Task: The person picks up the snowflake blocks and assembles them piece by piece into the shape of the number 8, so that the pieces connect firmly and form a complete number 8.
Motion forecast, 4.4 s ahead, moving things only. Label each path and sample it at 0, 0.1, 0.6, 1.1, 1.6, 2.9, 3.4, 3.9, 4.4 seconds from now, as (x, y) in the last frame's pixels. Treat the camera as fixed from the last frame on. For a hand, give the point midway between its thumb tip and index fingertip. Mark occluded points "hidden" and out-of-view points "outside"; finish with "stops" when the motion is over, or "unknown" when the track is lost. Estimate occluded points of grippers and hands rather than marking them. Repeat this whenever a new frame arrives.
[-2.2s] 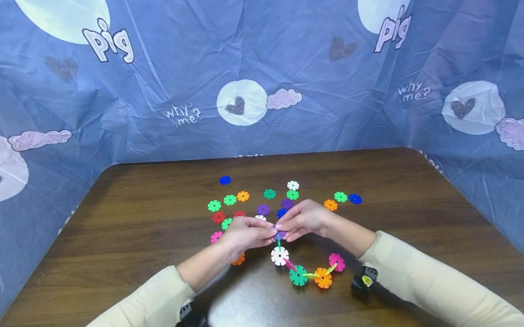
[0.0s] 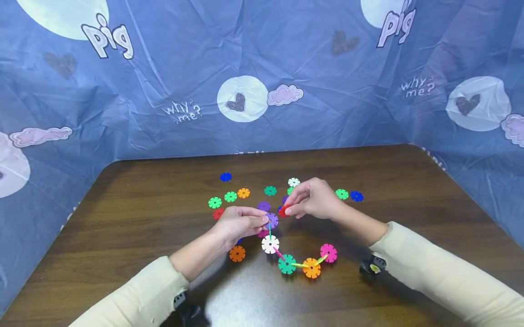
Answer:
curved chain of multicolored snowflake blocks: (270, 244) (269, 245) (268, 246) (279, 251) (275, 248) (267, 246) (265, 248) (261, 252) (283, 248)
red snowflake block: (284, 210) (283, 211) (279, 216) (277, 219) (277, 214) (276, 213) (276, 215) (275, 220) (276, 214)
orange snowflake block: (333, 203) (333, 203) (333, 203) (333, 203) (333, 203) (302, 208) (289, 209) (283, 215) (279, 206)
right hand: (283, 208) (282, 209) (277, 213) (274, 213) (311, 186) (298, 204) (286, 204) (280, 210) (278, 200)

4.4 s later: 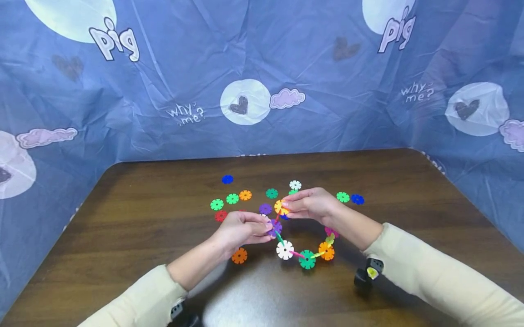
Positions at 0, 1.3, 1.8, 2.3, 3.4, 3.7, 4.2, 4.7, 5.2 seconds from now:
curved chain of multicolored snowflake blocks: (285, 250) (276, 270) (276, 267) (278, 269) (297, 270) (295, 268) stops
red snowflake block: (278, 216) (271, 233) (273, 233) (273, 234) (280, 241) (278, 240) stops
orange snowflake block: (282, 207) (278, 225) (279, 223) (279, 225) (280, 230) (279, 229) (278, 227) stops
right hand: (280, 202) (276, 219) (278, 218) (278, 219) (278, 221) (284, 217) (323, 189) (348, 194) (349, 196)

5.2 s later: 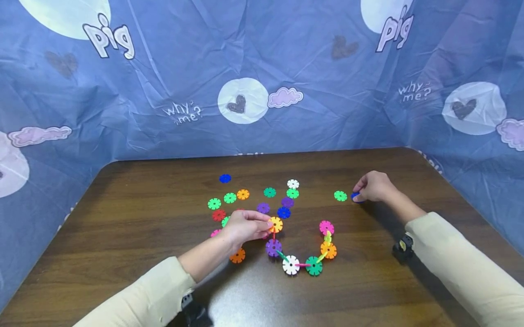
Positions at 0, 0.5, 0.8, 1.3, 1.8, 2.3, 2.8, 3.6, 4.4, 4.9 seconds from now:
blue snowflake block: (355, 194) (354, 194) (349, 194) (317, 202) (290, 216) (282, 216) (280, 215) (284, 219) stops
right hand: (347, 195) (346, 195) (339, 190) (313, 197) (286, 211) (281, 212) (279, 212) (284, 208) (327, 190) (332, 195)

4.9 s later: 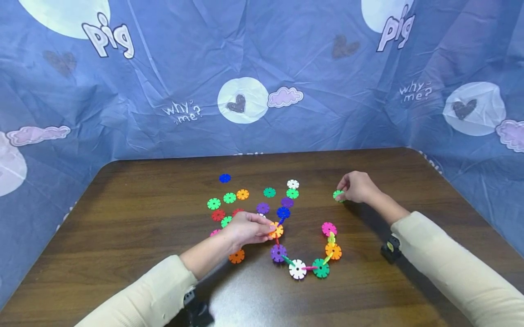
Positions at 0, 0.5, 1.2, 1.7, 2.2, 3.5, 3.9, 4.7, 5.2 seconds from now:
curved chain of multicolored snowflake blocks: (297, 269) (297, 269) (297, 270) (298, 271) (298, 273) (306, 276) (304, 277) stops
red snowflake block: (278, 242) (278, 242) (277, 242) (278, 244) (280, 244) (280, 252) (276, 256) stops
orange snowflake block: (276, 230) (276, 231) (277, 231) (278, 232) (279, 233) (274, 241) (271, 245) stops
blue snowflake block: (282, 221) (282, 222) (283, 222) (284, 224) (285, 224) (277, 230) (273, 233) stops
light green snowflake block: (338, 194) (323, 204) (294, 213) (294, 216) (292, 215) (281, 220) (277, 224) stops
right hand: (332, 194) (315, 201) (289, 208) (287, 211) (285, 212) (281, 211) (290, 195) (290, 183) (295, 183)

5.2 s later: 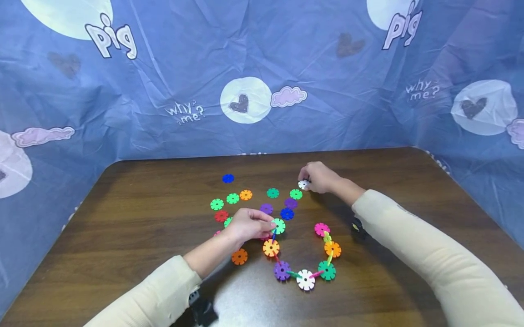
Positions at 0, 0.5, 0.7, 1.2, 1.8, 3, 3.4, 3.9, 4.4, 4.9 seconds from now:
red snowflake block: (277, 259) (277, 258) (277, 259) (277, 258) (277, 259) (277, 261) (274, 262) (279, 270) (278, 267) (276, 266)
orange snowflake block: (271, 247) (271, 247) (272, 247) (271, 247) (272, 248) (270, 249) (268, 251) stops
white snowflake block: (304, 184) (309, 189) (308, 192) (310, 205) (300, 220) (289, 222) (286, 223) stops
right hand: (298, 184) (302, 188) (301, 189) (304, 201) (296, 216) (287, 219) (283, 221) (288, 216) (289, 192) (298, 197)

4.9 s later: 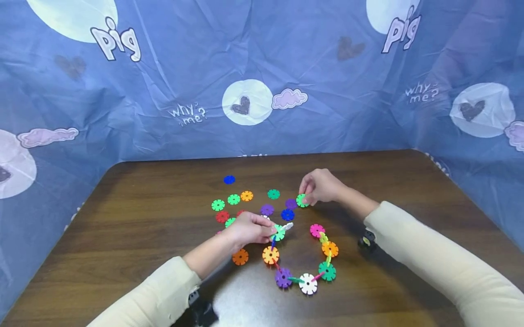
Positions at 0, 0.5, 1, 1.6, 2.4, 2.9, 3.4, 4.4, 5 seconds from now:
curved chain of multicolored snowflake blocks: (308, 283) (307, 283) (307, 283) (308, 280) (324, 284) (333, 284) (330, 284) stops
red snowflake block: (277, 266) (276, 265) (276, 266) (278, 264) (292, 267) (298, 276) (295, 282) stops
orange snowflake block: (270, 255) (270, 254) (269, 255) (270, 251) (284, 257) (287, 269) (283, 274) stops
blue snowflake block: (273, 243) (272, 242) (272, 243) (273, 240) (283, 244) (283, 257) (278, 262) stops
light green snowflake block: (278, 233) (276, 231) (276, 232) (276, 228) (283, 233) (280, 245) (273, 251) stops
white snowflake block: (287, 226) (286, 225) (286, 225) (285, 222) (289, 223) (285, 234) (276, 239) stops
light green snowflake block: (303, 200) (301, 217) (297, 220) (295, 218) (295, 217) (289, 225) (280, 229) stops
purple snowflake block: (291, 203) (291, 203) (291, 203) (291, 203) (291, 203) (291, 203) (291, 203) (298, 205) (300, 218)
right hand: (299, 198) (297, 212) (293, 216) (292, 213) (290, 211) (286, 217) (285, 209) (293, 204) (295, 214)

